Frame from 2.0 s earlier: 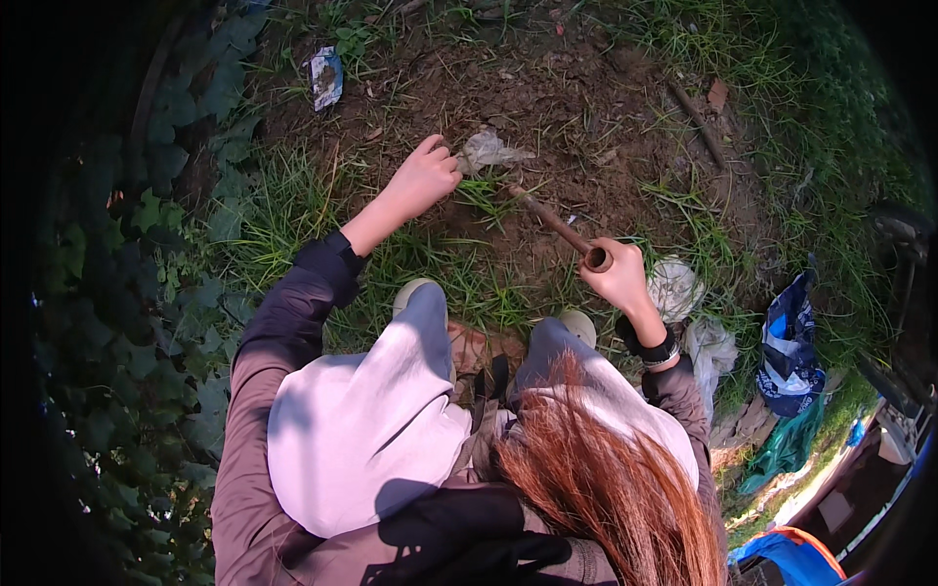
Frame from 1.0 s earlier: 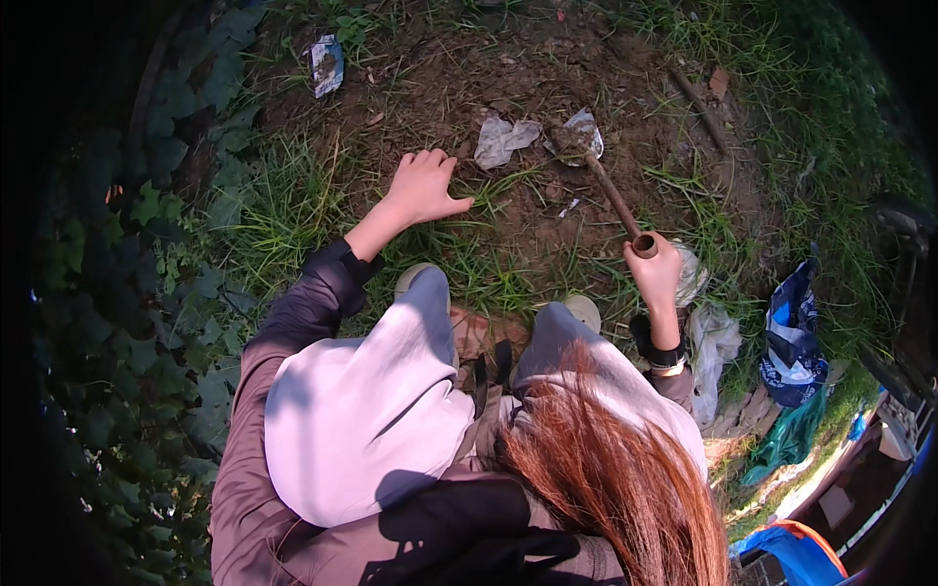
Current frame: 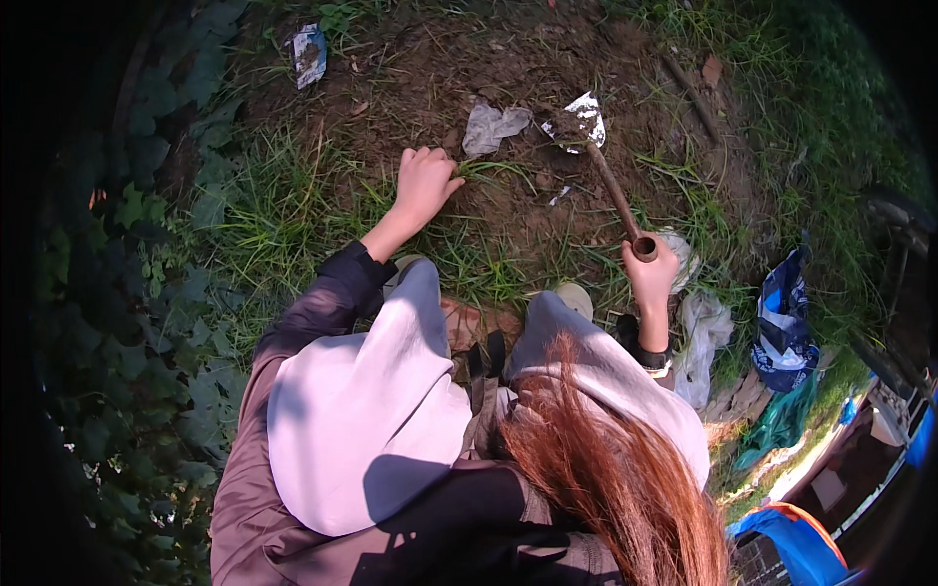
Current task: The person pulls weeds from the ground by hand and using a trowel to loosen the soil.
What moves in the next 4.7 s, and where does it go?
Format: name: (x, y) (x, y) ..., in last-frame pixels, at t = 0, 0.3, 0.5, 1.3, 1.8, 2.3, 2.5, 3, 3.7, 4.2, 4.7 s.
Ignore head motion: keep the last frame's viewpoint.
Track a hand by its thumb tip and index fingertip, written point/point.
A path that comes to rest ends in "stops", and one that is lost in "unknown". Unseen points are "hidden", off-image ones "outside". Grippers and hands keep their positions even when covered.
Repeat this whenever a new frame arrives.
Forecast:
metal trowel with rusty tube handle: (602, 167) (642, 183) (634, 176) (604, 185) (641, 159) (570, 104) (645, 118) (603, 119) (617, 127) (607, 138) (638, 151)
bunch of green grassy weeds: (478, 170) (397, 111) (375, 92) (359, 105) (377, 102) (388, 103) (380, 100) (395, 107) (405, 107) (510, 65) (432, 73)
small crumpled grey plastic scrap: (492, 127) (492, 127) (492, 127) (571, 142) hidden hidden hidden hidden hidden hidden hidden
left hand: (459, 182)/(449, 173) (405, 126)/(389, 123) (388, 110)/(370, 109) (368, 120)/(351, 120) (372, 125)/(357, 122) (387, 135)/(371, 131) (387, 133)/(373, 124) (420, 129)/(414, 123) (421, 113)/(426, 125) (495, 90)/(497, 71) (442, 88)/(425, 82)
right hand: (626, 243)/(635, 237) (652, 267)/(663, 258) (648, 267)/(658, 260) (641, 253)/(650, 245) (666, 231)/(667, 236) (595, 160)/(604, 168) (654, 184)/(660, 189) (613, 184)/(621, 185) (626, 196)/(633, 199) (620, 205)/(627, 207) (643, 216)/(649, 219)

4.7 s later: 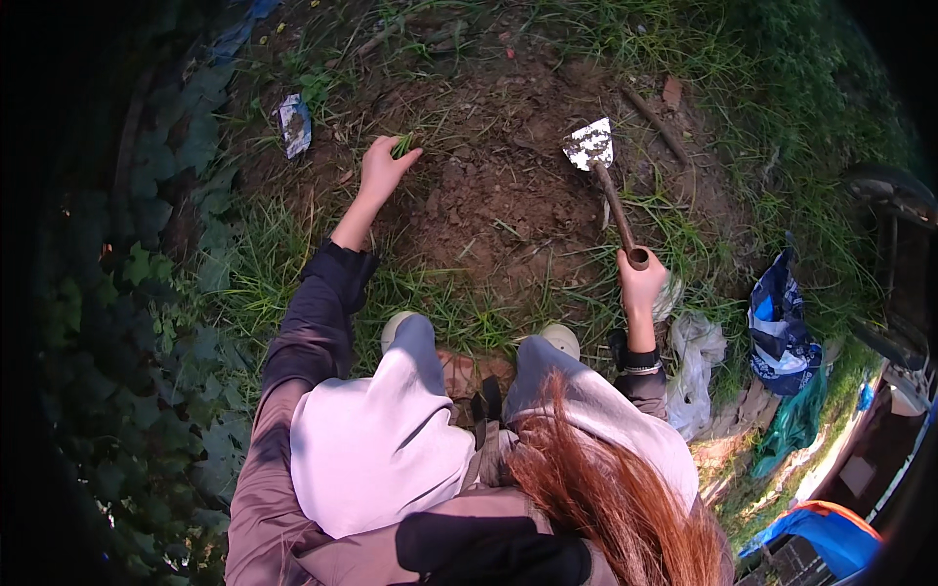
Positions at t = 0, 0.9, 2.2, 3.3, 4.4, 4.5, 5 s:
metal trowel with rusty tube handle: (608, 189) (602, 206) (601, 202) (608, 230) (610, 240) (611, 241) (628, 264)
bunch of green grassy weeds: (403, 145) (474, 123) (407, 145) (512, 95) (484, 61) (485, 56) (509, 89)
left hand: (419, 152)/(404, 147) (483, 139)/(469, 120) (424, 145)/(423, 151) (496, 101)/(510, 86) (493, 78)/(487, 83) (494, 74)/(488, 79) (509, 103)/(498, 87)
right hand: (619, 252)/(626, 253) (616, 268)/(623, 270) (614, 270)/(624, 269) (627, 297)/(636, 292) (623, 308)/(633, 304) (623, 309)/(633, 305) (628, 342)/(641, 338)

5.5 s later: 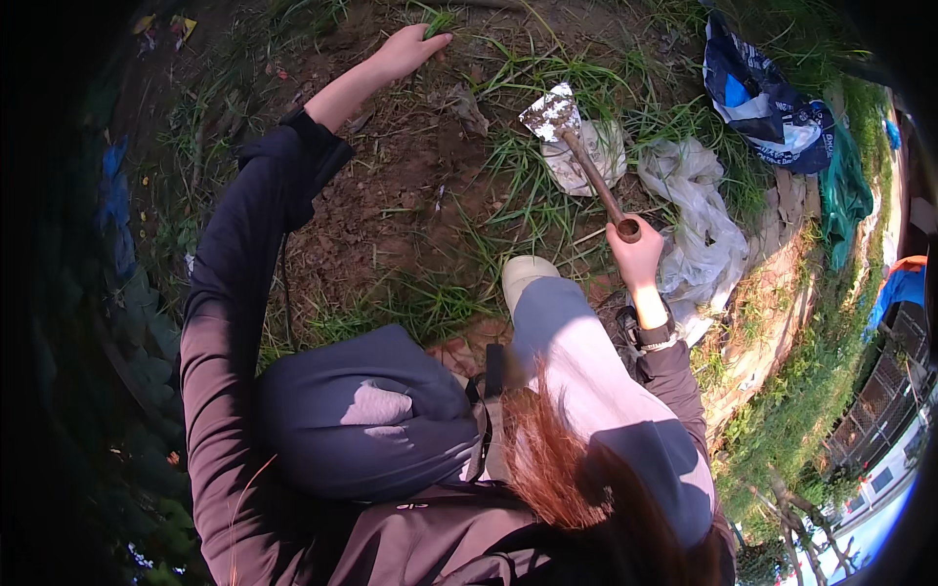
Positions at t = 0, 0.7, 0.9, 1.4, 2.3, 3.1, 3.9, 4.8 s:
metal trowel with rusty tube handle: (580, 157) (560, 117) (557, 107) (547, 124) (576, 160) (564, 145) (523, 122) (517, 148)
bunch of green grassy weeds: (437, 23) (456, 31) (468, 33) (504, 60) (431, 35) (362, 48) (341, 45) (448, 65)
left hand: (449, 37)/(436, 47) (471, 46)/(461, 42) (486, 53)/(458, 31) (504, 73)/(497, 45) (437, 20)/(443, 23) (350, 17)/(353, 20) (367, 38)/(372, 29) (448, 84)/(438, 68)
right hand: (608, 223)/(616, 221) (574, 170)/(582, 173) (563, 153)/(572, 160) (565, 178)/(573, 180) (583, 222)/(590, 222) (582, 197)/(588, 197) (550, 173)/(561, 176) (556, 219)/(561, 212)

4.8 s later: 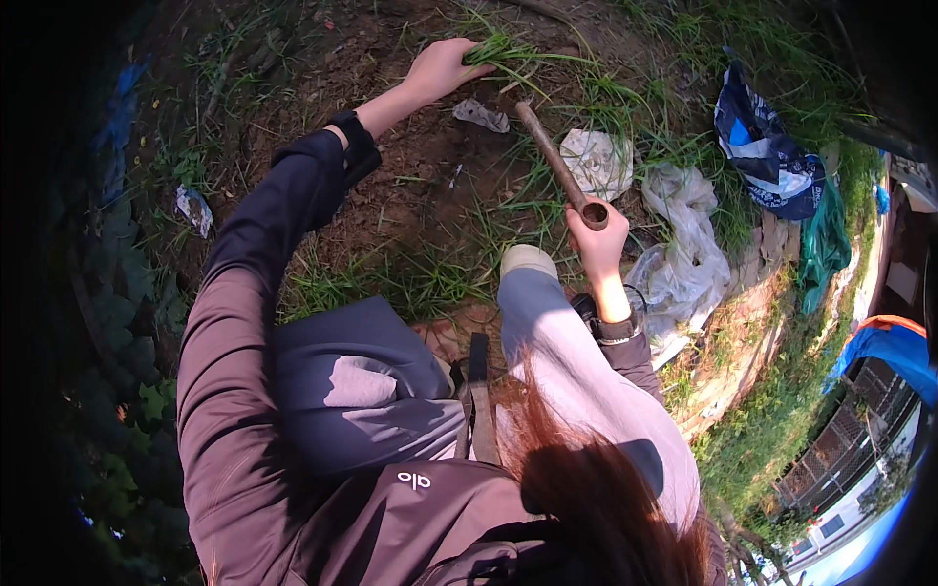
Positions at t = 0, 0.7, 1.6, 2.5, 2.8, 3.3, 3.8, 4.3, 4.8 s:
metal trowel with rusty tube handle: (544, 141) (626, 139) (558, 228) (569, 218) (565, 192) (561, 185) (543, 173) (585, 184) (549, 169)
bunch of green grassy weeds: (494, 53) (442, 33) (461, 36) (497, 46) (484, 37) (499, 100) (497, 89) (444, 41) (460, 45)
left hand: (490, 70)/(482, 54) (440, 16)/(449, 28) (469, 56)/(474, 56) (496, 69)/(502, 69) (486, 64)/(488, 61) (497, 121)/(480, 106) (494, 116)/(477, 106) (461, 43)/(458, 33) (451, 34)/(457, 33)
right hand: (568, 212)/(572, 206) (633, 218)/(643, 214) (591, 300)/(601, 289) (580, 271)/(585, 268) (567, 232)/(571, 234) (578, 254)/(584, 248) (565, 245)/(574, 238) (606, 257)/(615, 250) (572, 223)/(578, 223)

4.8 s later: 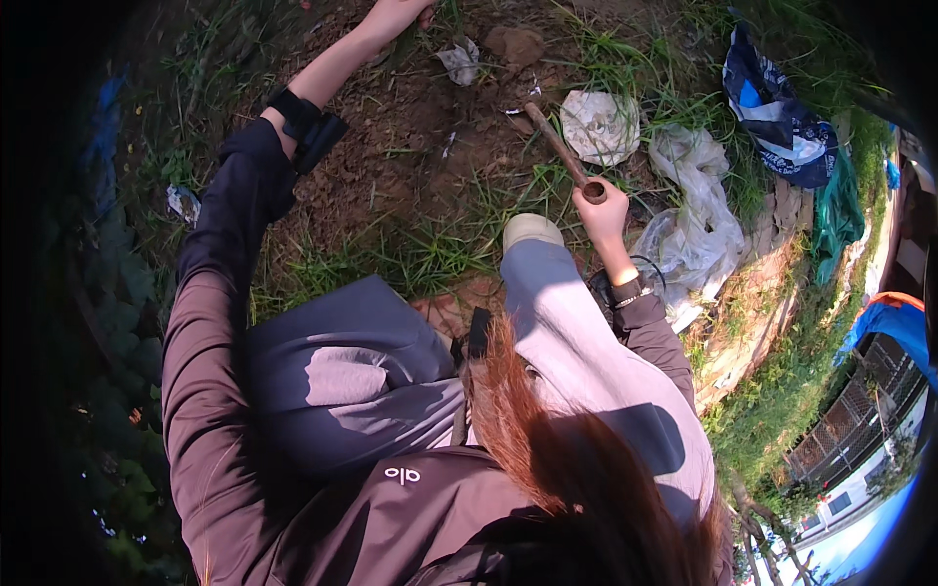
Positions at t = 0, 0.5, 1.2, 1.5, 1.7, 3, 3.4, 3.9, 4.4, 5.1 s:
metal trowel with rusty tube handle: (548, 132) (545, 133) (541, 128) (548, 131) (554, 123) (576, 123) (555, 19) (514, 11) (487, 14) (493, 14)
bunch of green grassy weeds: (444, 9) (496, 56) (422, 8) hidden hidden (283, 46) (285, 22) (283, 18) (251, 56) (275, 58)
small crumpled grey plastic scrap: (460, 62) (460, 62) (460, 62) (460, 62) (441, 55) (429, 52) stops
left hand: outside (475, 72)/(475, 49) outside outside outside (271, 68)/(262, 64) (302, 31)/(303, 40) (301, 27)/(302, 39) (270, 66)/(271, 82) (277, 84)/(278, 87)
right hand: (576, 189)/(581, 188) (568, 190)/(573, 187) (566, 188)/(573, 193) (570, 187)/(574, 196) (588, 187)/(588, 197) (638, 186)/(646, 173) (601, 68)/(608, 81) (532, 47)/(543, 56) (511, 50)/(522, 57) (519, 56)/(526, 58)

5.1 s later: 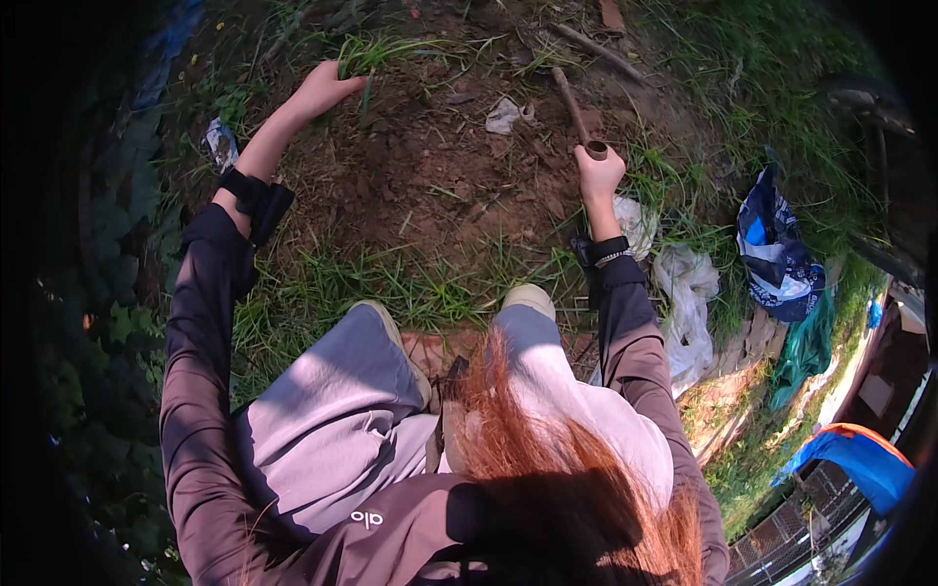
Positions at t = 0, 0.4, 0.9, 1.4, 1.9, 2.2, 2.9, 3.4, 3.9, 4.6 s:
metal trowel with rusty tube handle: (569, 100) (504, 100) (485, 149) (487, 145) (487, 153) (525, 186) (572, 175) (594, 187) (587, 164) (567, 166)
bunch of green grassy weeds: (372, 54) (379, 39) (449, 100) (393, 42) (339, 36) (345, 39) (440, 43) (467, 75) (421, 38) (399, 28)
short thick wooden stick: (598, 51) (569, 53) (577, 55) stops
left hand: (364, 80)/(362, 83) (381, 65)/(376, 61) (427, 131)/(422, 98) (383, 63)/(377, 61) (352, 42)/(350, 64) (355, 48)/(343, 74) (439, 67)/(430, 60) (436, 84)/(440, 65) (433, 9)/(434, 14) (405, 26)/(410, 35)
right hand: (576, 146)/(580, 149) (533, 156)/(538, 165) (514, 216)/(522, 210) (522, 217)/(528, 214) (525, 226)/(532, 220) (562, 258)/(570, 244) (602, 256)/(612, 247) (615, 267)/(624, 259) (614, 244)/(623, 237) (602, 231)/(608, 235)

